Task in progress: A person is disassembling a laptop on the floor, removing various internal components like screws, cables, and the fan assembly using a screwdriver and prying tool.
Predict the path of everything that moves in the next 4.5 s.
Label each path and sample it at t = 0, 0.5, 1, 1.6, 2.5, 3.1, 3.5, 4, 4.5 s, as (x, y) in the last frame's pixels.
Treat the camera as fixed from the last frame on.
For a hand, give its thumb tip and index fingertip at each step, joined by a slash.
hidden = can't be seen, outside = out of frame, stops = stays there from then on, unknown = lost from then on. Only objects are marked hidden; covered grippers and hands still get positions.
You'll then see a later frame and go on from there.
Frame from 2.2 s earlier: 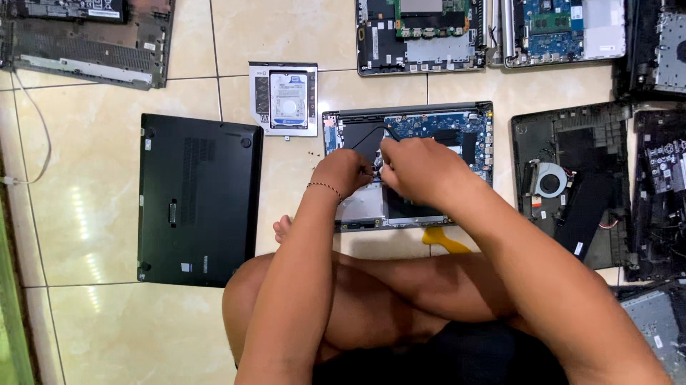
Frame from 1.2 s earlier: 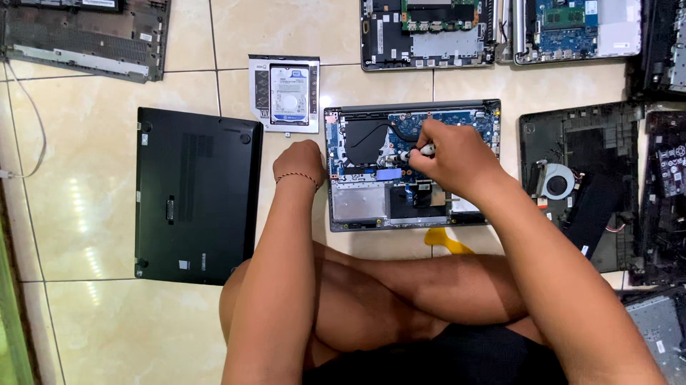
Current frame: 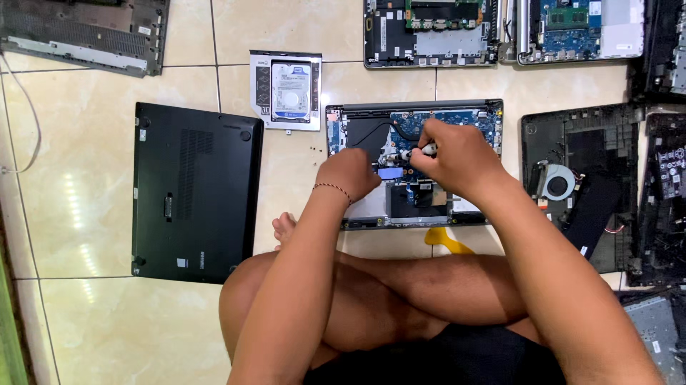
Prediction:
silver hard drive caddy with drive: (285, 91) (285, 91) (285, 91) (285, 91) (285, 91) (286, 91) (279, 84) (277, 81) (280, 76)
small SSD with blue thermal pad: (390, 172) (391, 174) (380, 178) (348, 151) (295, 158) stops
black and silver screwdriver: (423, 151) (399, 158) hidden hidden hidden hidden hidden hidden hidden
left hand: (369, 176)/(366, 179) (384, 178)/(382, 181) (370, 175)/(371, 180) (344, 153)/(335, 161) (283, 161)/(286, 168) (274, 116)/(264, 108) (287, 101)/(253, 83) (364, 133)/(371, 132) (311, 91)/(281, 62)
right hand: (421, 149)/(426, 147) (401, 158)/(405, 160) (403, 153)/(407, 142) (408, 158)/(398, 158) (403, 151)/(399, 126) (405, 164)/(389, 165) (400, 157)/(397, 131) (399, 156)/(385, 141) (406, 169)/(380, 151)

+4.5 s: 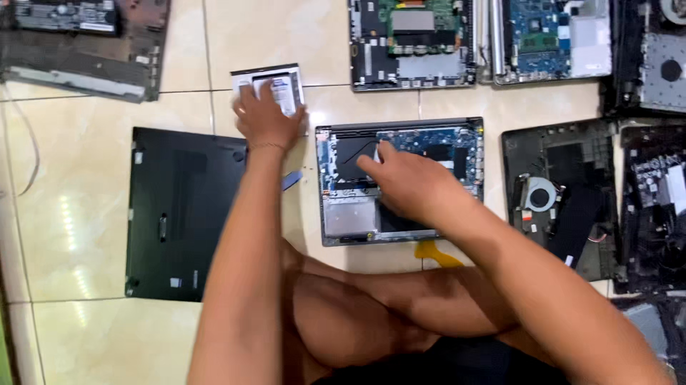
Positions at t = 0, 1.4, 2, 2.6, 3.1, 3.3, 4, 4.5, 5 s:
silver hard drive caddy with drive: (269, 98) (628, 161) (584, 210) (577, 210) stops
left hand: (299, 112)/(270, 86) (599, 156)/(598, 128) (583, 205)/(554, 192) (320, 173)/(320, 156) (355, 178)/(358, 177) (354, 175)/(360, 174) (359, 172)/(364, 166) (361, 183)/(368, 172) (367, 180)/(371, 169)
right hand: (388, 184)/(364, 168) (364, 192)/(358, 194) (386, 168)/(384, 171) (397, 171)/(388, 153) (389, 170)/(387, 154) (388, 174)/(387, 151) (412, 161)/(417, 159) (409, 166)/(415, 168) (419, 162)/(428, 165)

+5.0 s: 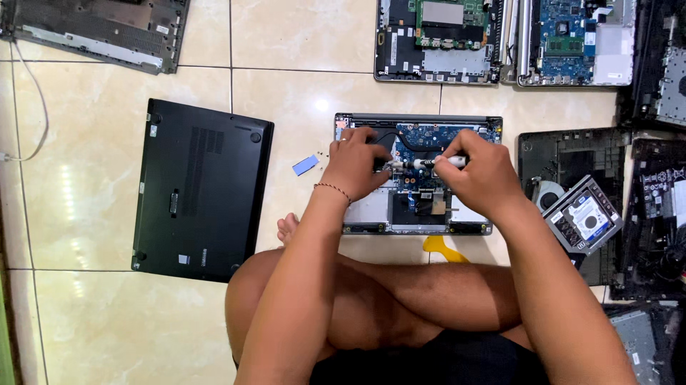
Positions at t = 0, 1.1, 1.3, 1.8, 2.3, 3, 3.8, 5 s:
black and silver screwdriver: (437, 163) (427, 178) (434, 170) (439, 168) (461, 163) (615, 190) (584, 168) (401, 165)
small wireless card with white label: hidden (398, 168) (398, 168) (398, 169) (423, 164) (582, 193) (560, 177) (564, 176)
left hand: (383, 172)/(387, 161) (336, 172)/(330, 166) (389, 179)/(391, 152) (388, 175)/(391, 164) (417, 173)/(421, 158) (396, 190)/(401, 173) (381, 177)/(387, 169) (384, 174)/(386, 170)
right hand: (441, 157)/(449, 161) (421, 193)/(422, 179) (422, 182)/(424, 168) (429, 177)/(428, 166) (431, 170)/(432, 163) (597, 192)/(593, 191) (576, 173)/(573, 169) (400, 178)/(407, 179)

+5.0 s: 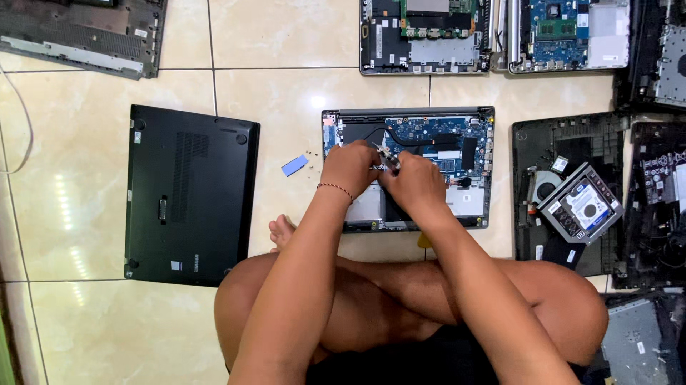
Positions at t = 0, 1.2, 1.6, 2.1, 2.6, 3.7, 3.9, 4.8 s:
black and silver screwdriver: (390, 161) (405, 159) (383, 162) (394, 161) (479, 199) (455, 190) (452, 192) (450, 188)
left hand: (375, 170)/(376, 166) (365, 170)/(366, 170) (370, 173)/(370, 175) (373, 175)/(373, 173) (378, 175)/(379, 173) (382, 174)/(380, 173) (386, 176)/(381, 169) (389, 174)/(386, 165)
right hand: (390, 175)/(398, 175) (393, 174)/(396, 173) (389, 173)/(398, 171) (394, 176)/(401, 169) (458, 209)/(460, 204) (443, 202)/(443, 196) stops

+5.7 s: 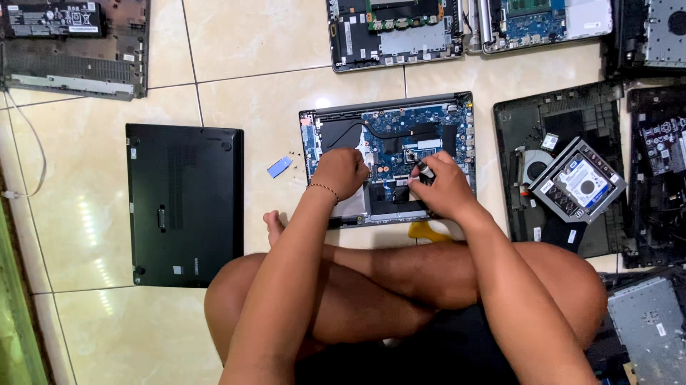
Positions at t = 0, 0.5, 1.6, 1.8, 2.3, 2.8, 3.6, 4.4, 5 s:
black and silver screwdriver: (422, 168) (422, 167) (392, 236) (387, 235) (385, 243) stops
left hand: (361, 170)/(357, 173) (359, 168)/(355, 174) (363, 175)/(356, 178) (368, 191)/(370, 189) (379, 195)/(380, 187) (383, 184)/(386, 179) (402, 206)/(395, 195) (393, 199)/(393, 203) (373, 184)/(376, 183)
right hand: (415, 184)/(415, 177) (414, 185)/(417, 176) (390, 245)/(396, 238) (388, 243)/(392, 239) (409, 184)/(411, 178) (404, 179)/(410, 179) (410, 195)/(412, 189) (412, 197)/(412, 200) (394, 179)/(392, 178)

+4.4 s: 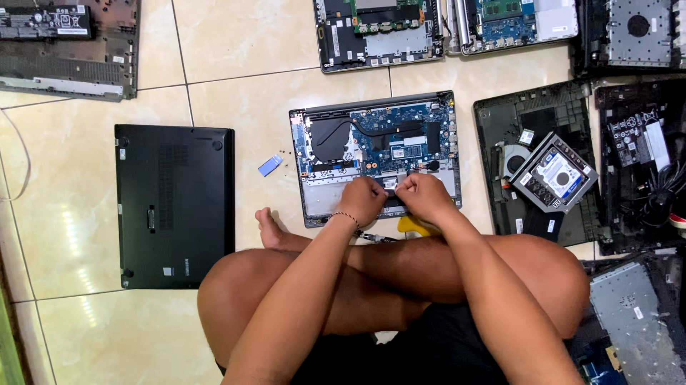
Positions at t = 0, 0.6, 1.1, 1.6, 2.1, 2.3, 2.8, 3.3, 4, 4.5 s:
left hand: (382, 193)/(382, 198) (363, 178)/(366, 177) (359, 177)/(361, 178) (353, 176)/(354, 178) (357, 178)/(358, 178) (361, 179)/(362, 177) (367, 179)/(366, 176) (353, 175)/(357, 180) (363, 180)/(357, 178) (360, 178)/(357, 176)
right hand: (401, 191)/(401, 193) (383, 172)/(381, 171) (375, 177)/(381, 173) (380, 179)/(380, 179) (384, 181)/(390, 181) (382, 185)/(385, 182) (383, 179)/(382, 174) (381, 178)/(378, 179) (382, 186)/(388, 183) (373, 182)/(381, 182)

